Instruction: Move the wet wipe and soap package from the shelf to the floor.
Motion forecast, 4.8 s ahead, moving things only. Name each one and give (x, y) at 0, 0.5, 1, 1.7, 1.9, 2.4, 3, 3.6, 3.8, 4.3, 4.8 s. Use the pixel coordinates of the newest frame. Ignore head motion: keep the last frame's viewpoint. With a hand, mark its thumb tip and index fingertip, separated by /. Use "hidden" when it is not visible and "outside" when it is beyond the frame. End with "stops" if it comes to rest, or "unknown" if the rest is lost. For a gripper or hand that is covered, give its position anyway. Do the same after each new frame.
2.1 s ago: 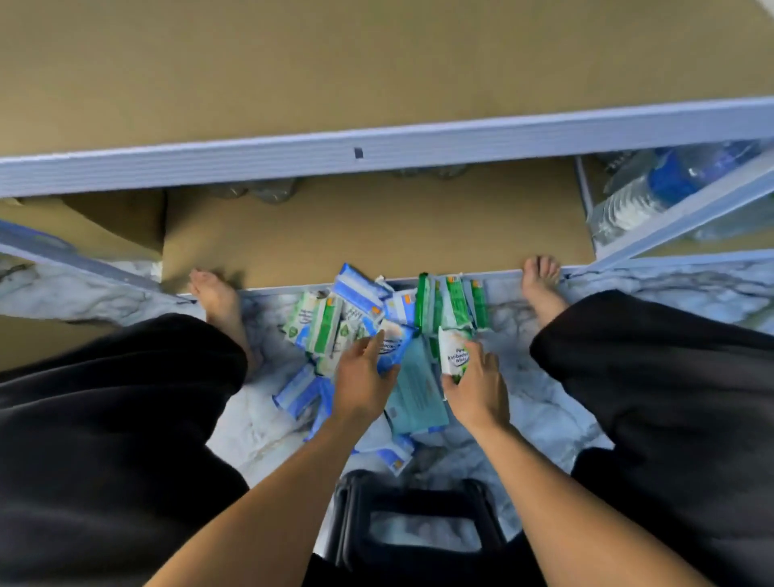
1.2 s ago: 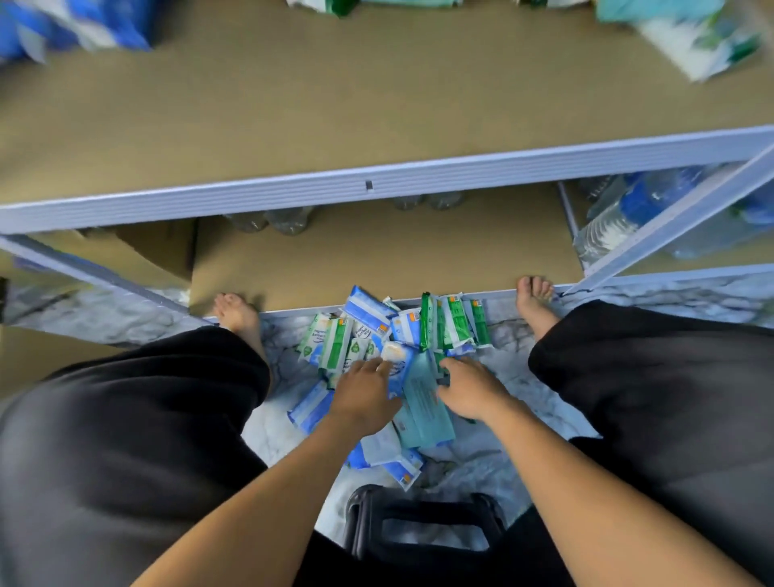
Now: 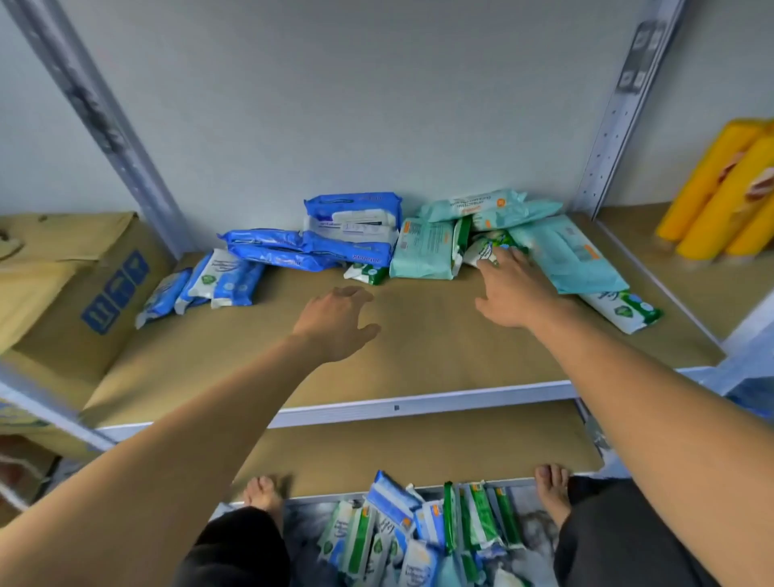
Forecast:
small green and white wipe pack: (365, 274) (367, 274) (360, 305) (356, 412) (374, 501) (390, 547) stops
small green and white wipe pack: (486, 251) (485, 259) (468, 313) (457, 415) (447, 484) (442, 550) (434, 539) stops
left hand: (379, 323)/(371, 291) (392, 296)/(373, 264) (370, 339)/(354, 330) (352, 464)/(332, 420) (373, 548)/(354, 508) (388, 566)/(370, 546) outside/(389, 565) (361, 490)/(359, 459) (347, 423)/(349, 396) (333, 279)/(320, 243) (301, 290)/(296, 259)
right hand: (477, 298)/(483, 262) (477, 294)/(486, 261) (462, 345)/(472, 327) (453, 460)/(465, 427) (450, 529)/(455, 487) (436, 569)/(439, 538) (433, 576)/(435, 558) (413, 499)/(405, 450) (403, 425)/(397, 385) (392, 290)/(399, 243) (396, 305)/(406, 262)

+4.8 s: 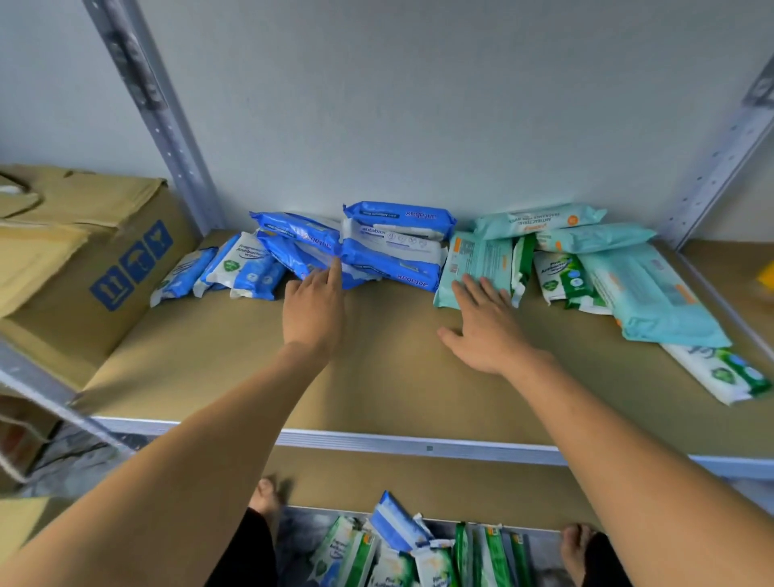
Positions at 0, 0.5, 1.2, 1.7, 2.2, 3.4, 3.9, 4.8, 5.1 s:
large blue and white wipe pack: (312, 263) (338, 354) (344, 390) (379, 543) outside (399, 571) stops
large teal wipe pack: (475, 271) (483, 318) (493, 370) (464, 528) (469, 581) (483, 562) stops
large blue and white wipe pack: (393, 255) (393, 255) (393, 255) (393, 255) (393, 255) (393, 255) (393, 255) (356, 308) (336, 312)
left hand: (333, 290)/(332, 254) (322, 421)/(327, 399) (370, 449)/(306, 371) outside/(360, 537) outside outside/(376, 557) (306, 393)/(305, 365) (354, 311)/(346, 321) (335, 319)/(325, 299)
right hand: (439, 323)/(456, 274) (449, 392)/(461, 344) (461, 444)/(505, 385) outside/(489, 535) outside outside/(445, 536) (400, 390)/(405, 341) (415, 337)/(408, 311) (419, 343)/(405, 320)

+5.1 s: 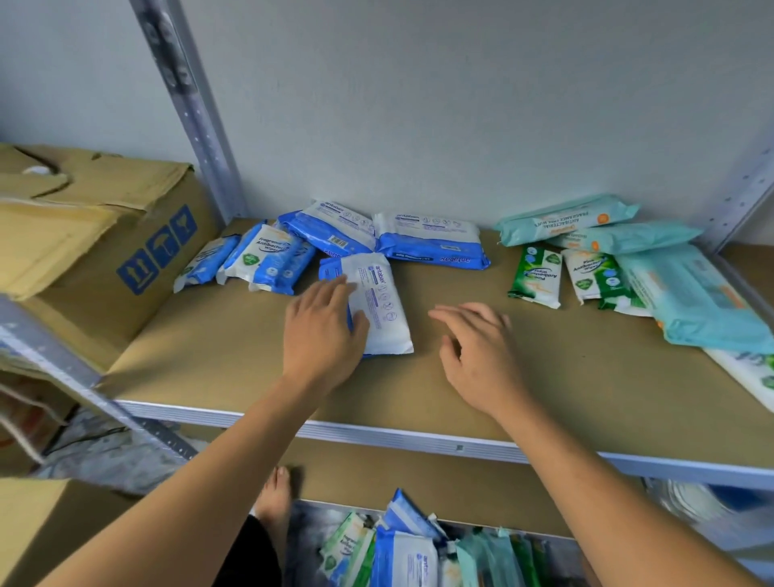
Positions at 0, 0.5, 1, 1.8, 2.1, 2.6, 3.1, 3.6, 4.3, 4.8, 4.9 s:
large blue and white wipe pack: (366, 303) (343, 306) (342, 300) (341, 300) (343, 336) (352, 465) (395, 585) outside outside stops
large blue and white wipe pack: (432, 240) (432, 240) (421, 245) (431, 296) (443, 346) (478, 491) outside outside outside outside outside
left hand: (363, 310)/(352, 290) (366, 326)/(352, 302) (377, 337)/(349, 291) (369, 346)/(355, 297) (383, 382)/(359, 335) (392, 560)/(374, 485) outside/(405, 575) outside outside outside/(363, 533) (337, 531)/(331, 485)
right hand: (449, 338)/(434, 314) (457, 326)/(454, 301) (427, 281)/(441, 242) (408, 328)/(431, 278) (429, 378)/(445, 320) (455, 545)/(489, 473) outside/(484, 580) outside outside outside/(419, 516) (407, 525)/(411, 459)

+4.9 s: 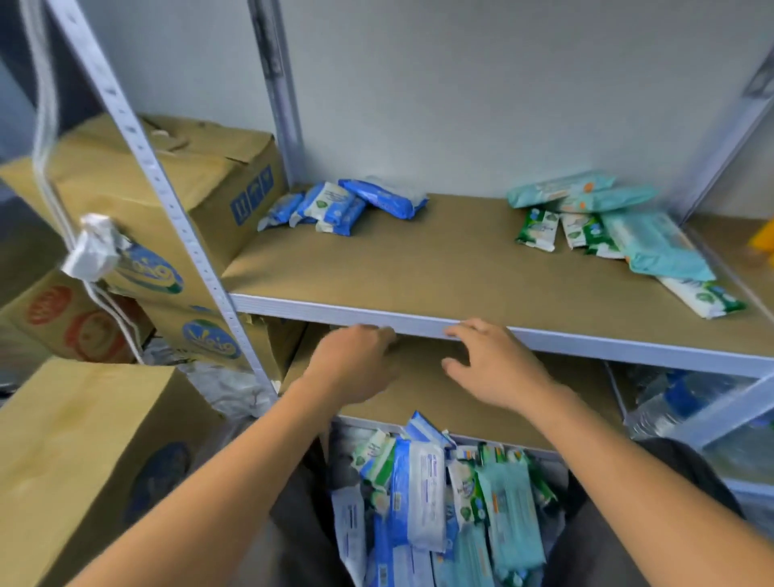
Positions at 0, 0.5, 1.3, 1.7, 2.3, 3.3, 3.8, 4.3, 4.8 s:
small blue and white wipe pack: (329, 203) (329, 203) (297, 228) (296, 238) (319, 260) (433, 479) (432, 487) (427, 494) (427, 494)
small blue and white wipe pack: hidden (346, 208) (331, 208) (334, 212) (380, 262) (477, 476) (470, 487) (471, 494) (471, 494)
left hand: (397, 361)/(390, 341) (348, 246)/(341, 214) (298, 246)/(286, 228) (297, 245)/(285, 236) (321, 267)/(314, 251) (439, 497)/(430, 476) (440, 509)/(434, 484) (428, 462)/(427, 447) (354, 294)/(354, 286)
right hand: (443, 359)/(444, 328) (391, 256)/(394, 237) (348, 230)/(349, 200) (340, 225)/(355, 232) (384, 277)/(391, 261) (477, 495)/(484, 478) (467, 524)/(465, 499) (463, 464)/(466, 448) (415, 297)/(414, 276)

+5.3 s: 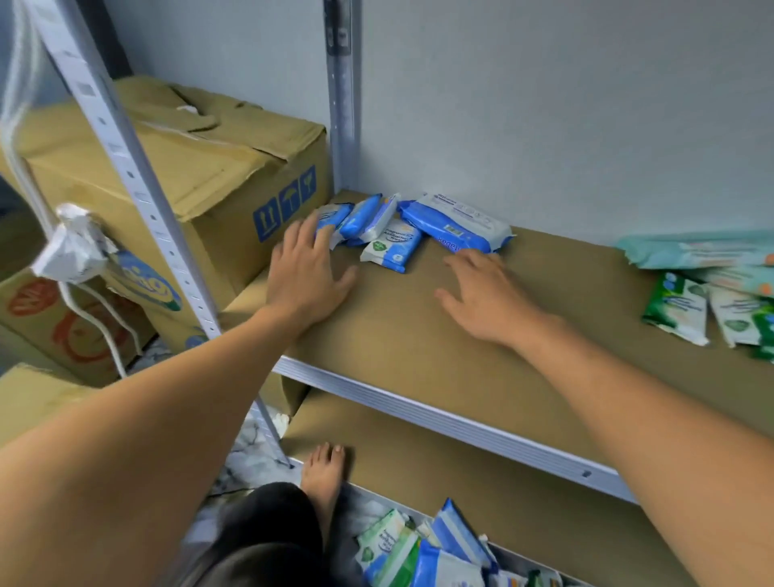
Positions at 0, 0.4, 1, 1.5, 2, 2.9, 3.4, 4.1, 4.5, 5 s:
small blue and white wipe pack: (329, 221) (325, 224) (321, 255) (363, 351) outside outside hidden hidden hidden hidden
small blue and white wipe pack: (392, 244) (390, 247) (423, 285) (476, 381) outside outside hidden hidden hidden hidden
small blue and white wipe pack: (359, 218) (359, 218) (359, 218) (359, 218) (359, 218) (359, 218) (359, 218) (359, 218) (359, 218) (338, 249)
left hand: (356, 269)/(330, 226) (354, 266)/(316, 221) (328, 270)/(317, 251) (375, 394)/(345, 337) outside outside outside (436, 451)/(427, 407) (384, 278)/(368, 245) (352, 264)/(332, 254)
right hand: (438, 289)/(448, 258) (374, 271)/(385, 246) (416, 306)/(425, 295) (486, 420)/(489, 401) outside outside outside (525, 468)/(514, 409) (447, 319)/(440, 281) (385, 261)/(381, 222)

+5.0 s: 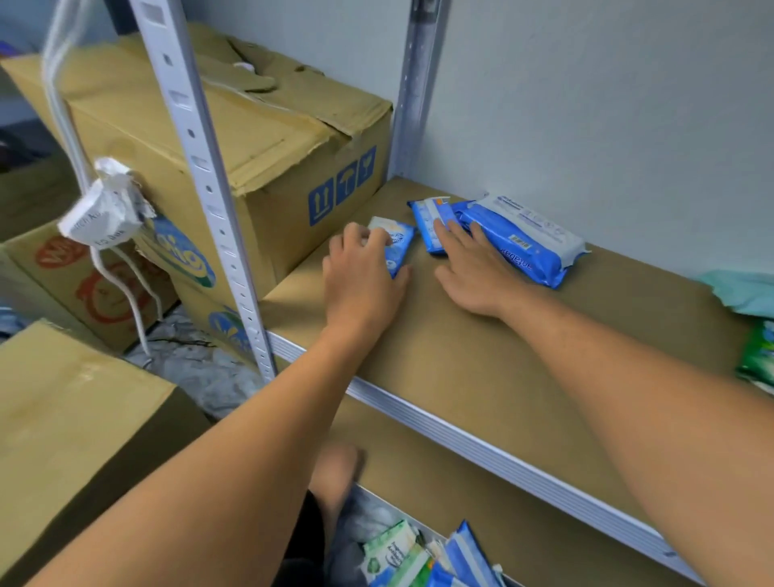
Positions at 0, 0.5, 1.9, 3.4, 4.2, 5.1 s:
small blue and white wipe pack: (389, 243) (418, 309) outside hidden hidden hidden
small blue and white wipe pack: (435, 223) (493, 313) outside hidden hidden hidden
small green and white wipe pack: (759, 355) (759, 355) (759, 355) (759, 355) (756, 363) (674, 436)
left hand: (407, 263)/(386, 248) (429, 341)/(416, 322) outside (699, 453)/(673, 404) outside (729, 512)/(711, 434)
right hand: (443, 264)/(442, 219) (494, 351)/(515, 346) outside outside outside outside

